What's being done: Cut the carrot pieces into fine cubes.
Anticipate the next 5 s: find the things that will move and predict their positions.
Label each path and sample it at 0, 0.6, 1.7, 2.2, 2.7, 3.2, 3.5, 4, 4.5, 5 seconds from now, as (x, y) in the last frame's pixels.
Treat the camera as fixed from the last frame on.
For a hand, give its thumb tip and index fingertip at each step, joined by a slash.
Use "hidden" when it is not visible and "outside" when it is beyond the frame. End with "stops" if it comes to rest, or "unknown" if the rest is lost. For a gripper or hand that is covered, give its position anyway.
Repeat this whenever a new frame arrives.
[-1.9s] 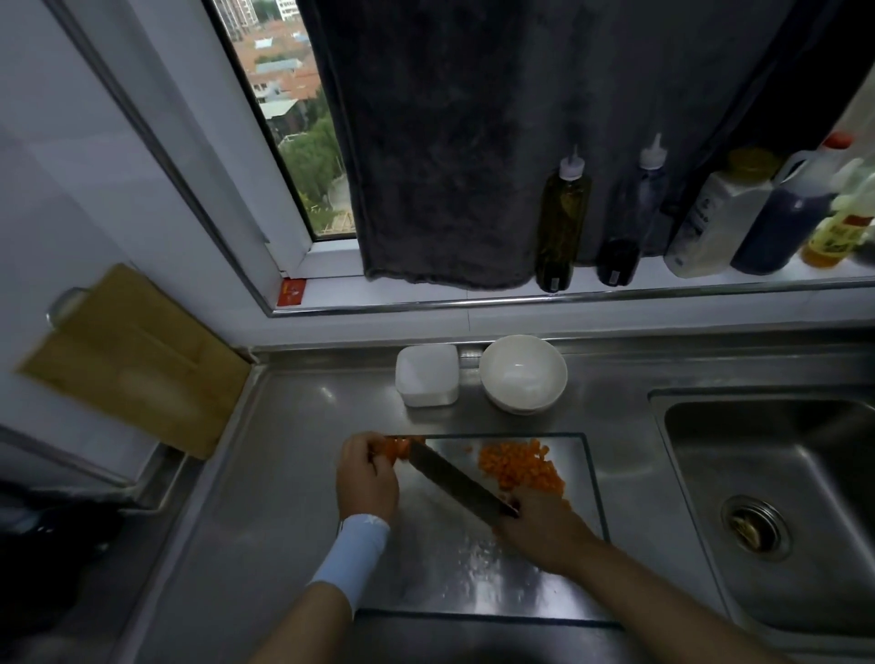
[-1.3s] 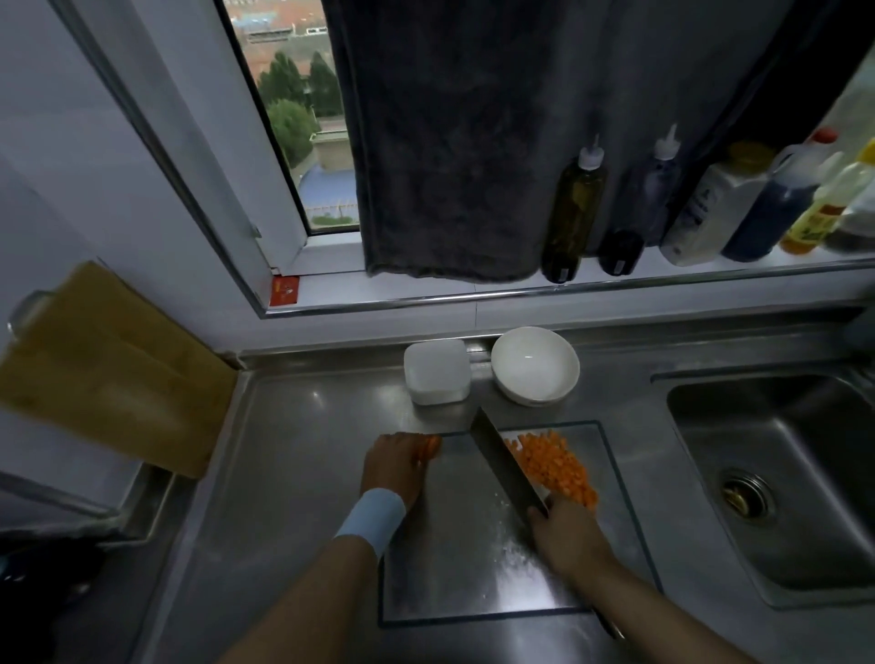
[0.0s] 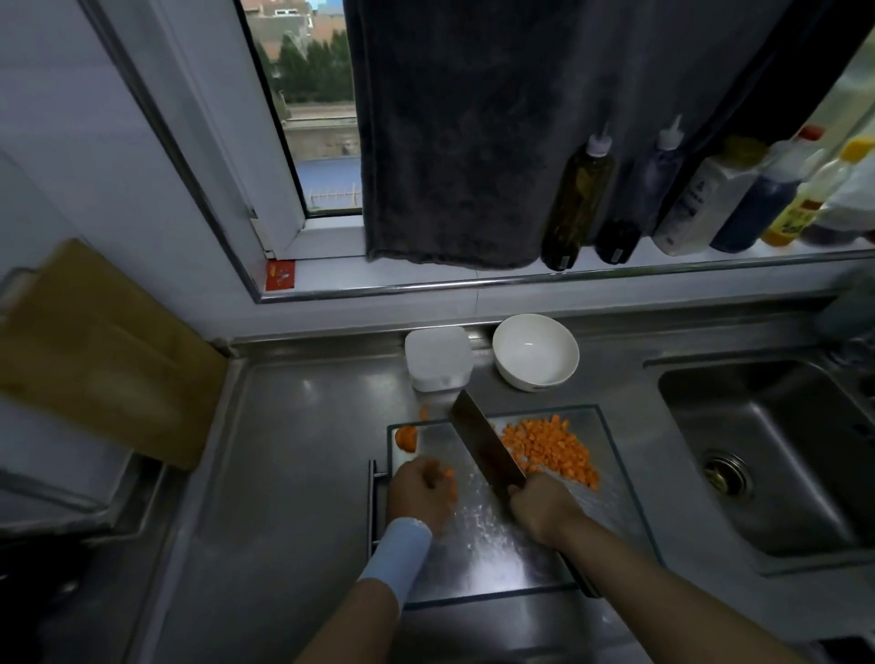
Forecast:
kitchen cleaver: (491, 448) (486, 453) (490, 449) (490, 450) (503, 464) (510, 469) (509, 480) (506, 490) (515, 492) (509, 487)
half-round carrot slice: (450, 482) (468, 484) (477, 492) (477, 492) (477, 492) (482, 499) (493, 500) (497, 504) stops
left hand: (446, 473)/(450, 468) (471, 497)/(469, 471) (424, 405)/(414, 403) (439, 409)/(444, 413) (461, 479)/(470, 474) (488, 492)/(490, 488) (487, 530)/(495, 518) unknown
right hand: (512, 485)/(515, 490) (512, 486)/(514, 488) (518, 480)/(514, 478) (516, 478)/(514, 478) (529, 498)/(530, 498) (535, 513)/(538, 515) (535, 518)/(536, 514) (534, 521)/(543, 518) (554, 537)/(553, 530) (545, 540)/(547, 533)

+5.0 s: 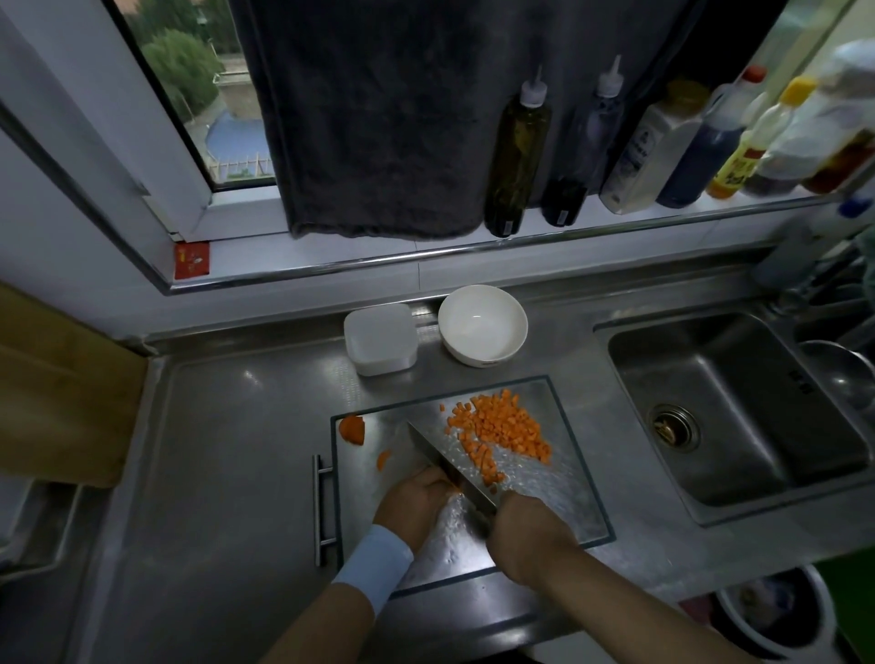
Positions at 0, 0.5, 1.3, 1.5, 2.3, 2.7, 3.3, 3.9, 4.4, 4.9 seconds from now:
kitchen cleaver: (458, 472) (439, 455) (471, 439) (467, 450) (454, 457) (453, 468) (450, 465) (441, 464) (447, 472) (426, 453)
left hand: (446, 532)/(458, 506) (447, 511)/(455, 502) (448, 490)/(454, 464) (436, 497)/(447, 469) (441, 506)/(450, 500) (440, 530)/(455, 509) (438, 507)/(449, 498) (437, 530)/(455, 509) (441, 528)/(454, 508) (439, 504)/(452, 493)
right hand: (495, 524)/(497, 515) (469, 496)/(476, 493) (497, 475)/(505, 483) (494, 484)/(503, 492) (481, 493)/(487, 499) (478, 498)/(484, 494) (476, 505)/(482, 509) (461, 495)/(474, 494) (486, 517)/(487, 516) (454, 491)/(464, 499)

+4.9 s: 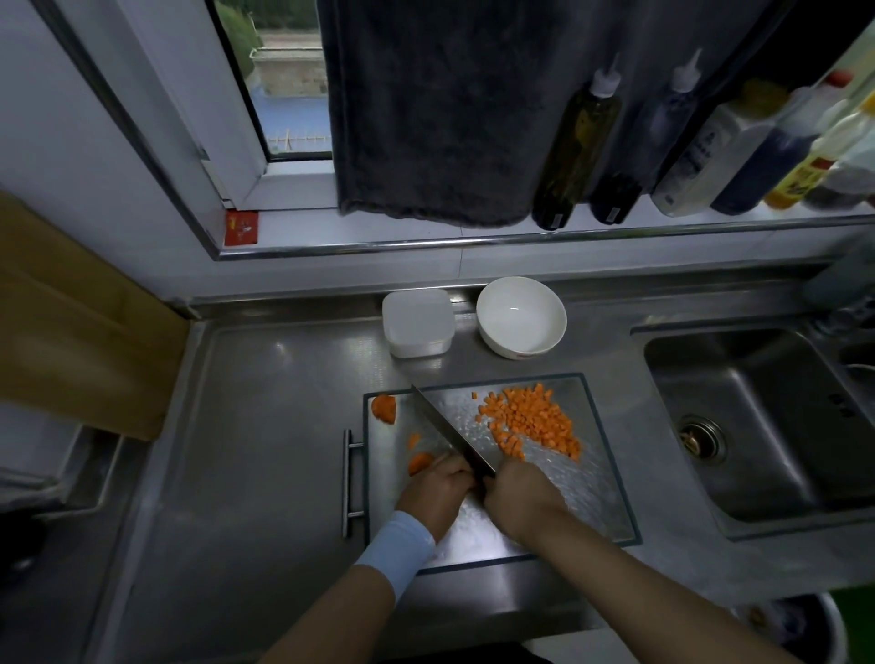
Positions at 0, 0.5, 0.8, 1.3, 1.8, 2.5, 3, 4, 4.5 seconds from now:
kitchen cleaver: (458, 438) (476, 466) (458, 441) (464, 448) (468, 451) (456, 438) (460, 458) (511, 427) (514, 442)
left hand: (467, 489)/(480, 480) (464, 481)/(477, 475) (466, 492)/(475, 486) (464, 496)/(474, 492) (469, 481)/(474, 488) (462, 487)/(467, 485) (455, 491)/(459, 497) (497, 453)/(505, 457) (424, 422)/(436, 427)
right hand: (485, 478)/(493, 486) (510, 509)/(510, 508) (485, 485)/(492, 492) (487, 484)/(498, 492) (495, 494)/(498, 501) (484, 486)/(491, 495) (504, 506)/(503, 505) (534, 470)/(539, 482) (559, 454)/(559, 440)

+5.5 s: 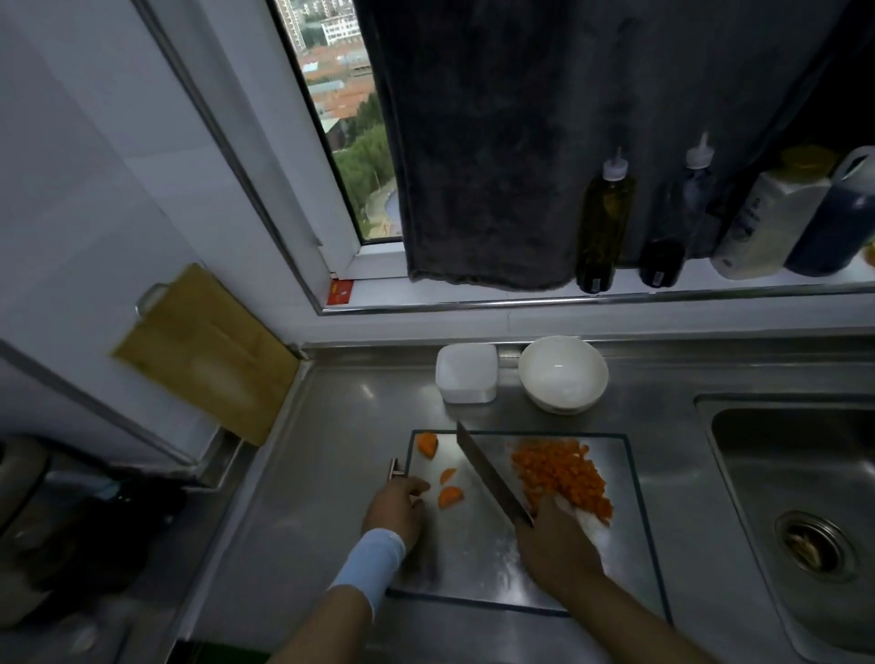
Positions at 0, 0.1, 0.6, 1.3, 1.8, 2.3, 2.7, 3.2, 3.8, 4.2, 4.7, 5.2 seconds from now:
kitchen cleaver: (496, 479) (493, 477) (490, 476) (485, 485) (482, 498) (471, 463) (482, 482) (508, 466) (505, 469) (505, 468) (489, 476) (490, 477)
half-round carrot slice: (450, 497) (450, 497) (468, 501) (495, 506) (491, 509) (487, 512) (484, 515) (483, 499) (493, 522) (495, 520) (491, 504) (495, 500)
left hand: (418, 499)/(430, 489) (443, 496)/(445, 494) (454, 495)/(465, 496) (474, 535)/(490, 518) (479, 536)/(494, 516) (476, 527)/(484, 521) (479, 511)/(483, 515) (465, 493)/(480, 482) (469, 506)/(487, 502) (491, 509)/(494, 510) (486, 507)/(488, 505) (486, 498)/(494, 503)
right hand: (520, 515)/(524, 516) (513, 512)/(515, 512) (505, 521)/(513, 526) (495, 515)/(506, 517) (503, 544)/(509, 532) (480, 505)/(490, 511) (496, 529)/(507, 536) (520, 512)/(527, 524) (518, 514)/(521, 529) (515, 511)/(524, 525) (505, 514)/(514, 526) (511, 523)/(520, 521)

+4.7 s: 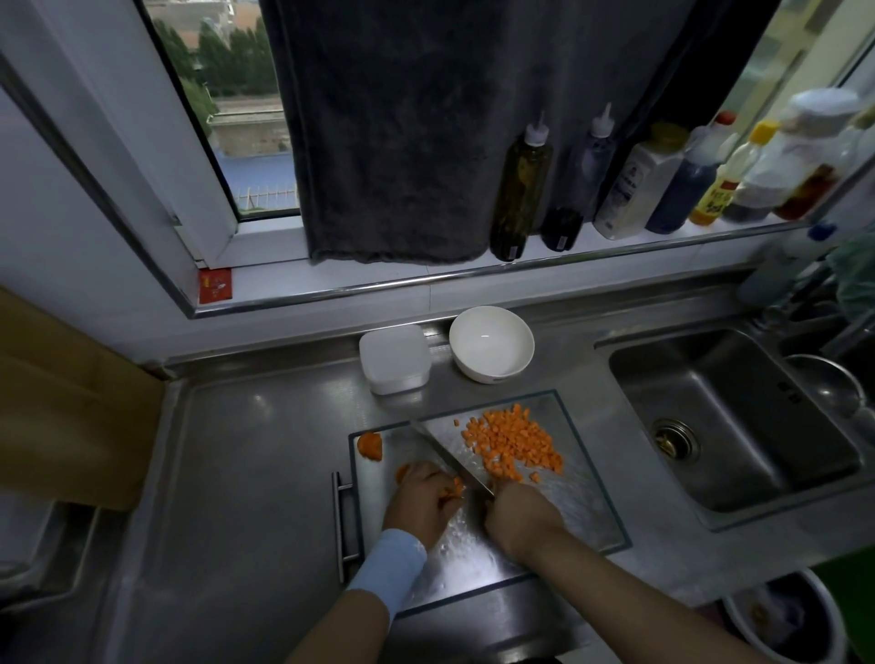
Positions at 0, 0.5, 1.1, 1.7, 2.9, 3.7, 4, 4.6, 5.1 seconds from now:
kitchen cleaver: (457, 463) (458, 464) (457, 476) (453, 468) (447, 462) (451, 477) (441, 462) (440, 467) (451, 484)
left hand: (460, 495)/(459, 492) (457, 486)/(462, 488) (458, 489)/(466, 488) (453, 489)/(461, 489) (446, 514)/(455, 509) (447, 509)/(453, 509) (447, 494)/(449, 494) (446, 492)/(449, 495) (437, 500)/(441, 511)
right hand: (484, 496)/(492, 504) (493, 503)/(496, 498) (494, 515)/(496, 508) (483, 505)/(489, 505) (474, 504)/(481, 507) (489, 520)/(492, 524) (475, 507)/(480, 507) (464, 503)/(479, 510) (488, 529)/(493, 526)

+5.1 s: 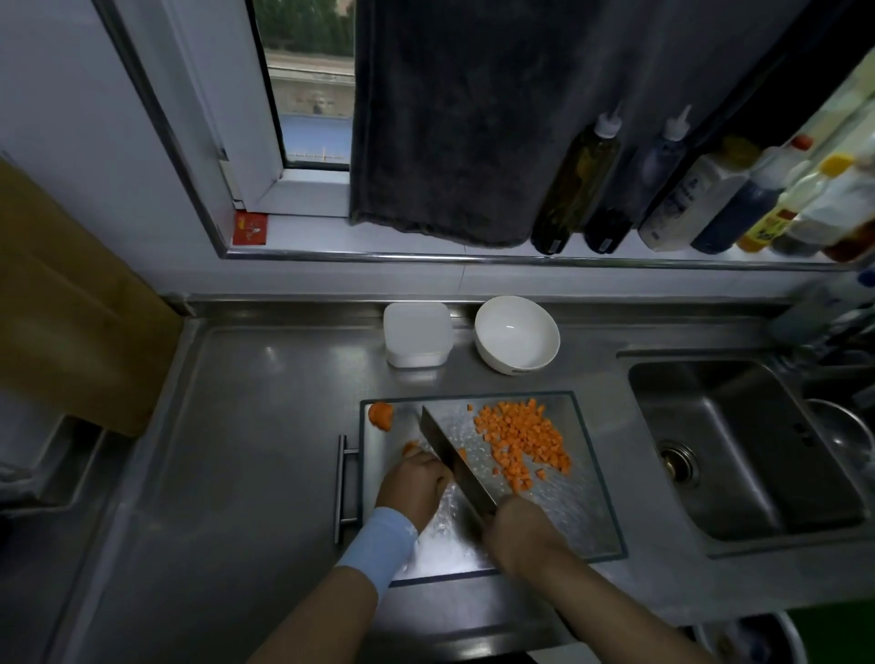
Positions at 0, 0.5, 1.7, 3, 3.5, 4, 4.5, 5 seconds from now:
kitchen cleaver: (459, 465) (469, 437) (472, 445) (465, 459) (446, 442) (463, 463) (484, 440) (519, 430)
small carrot sliver: (410, 446) (410, 446) (429, 459) hidden hidden hidden hidden hidden
left hand: (442, 479)/(444, 490) (441, 470)/(449, 483) (429, 461)/(436, 458) (441, 457)/(439, 456) (435, 455)/(437, 455) (432, 456)/(436, 456) (442, 452)/(443, 441) (417, 419)/(431, 407)
right hand: (491, 515)/(495, 514) (490, 484)/(495, 497) (503, 482)/(502, 490) (503, 496)/(501, 495) (488, 480)/(486, 482) (503, 503)/(502, 519) (512, 481)/(515, 493) (546, 462)/(550, 465)

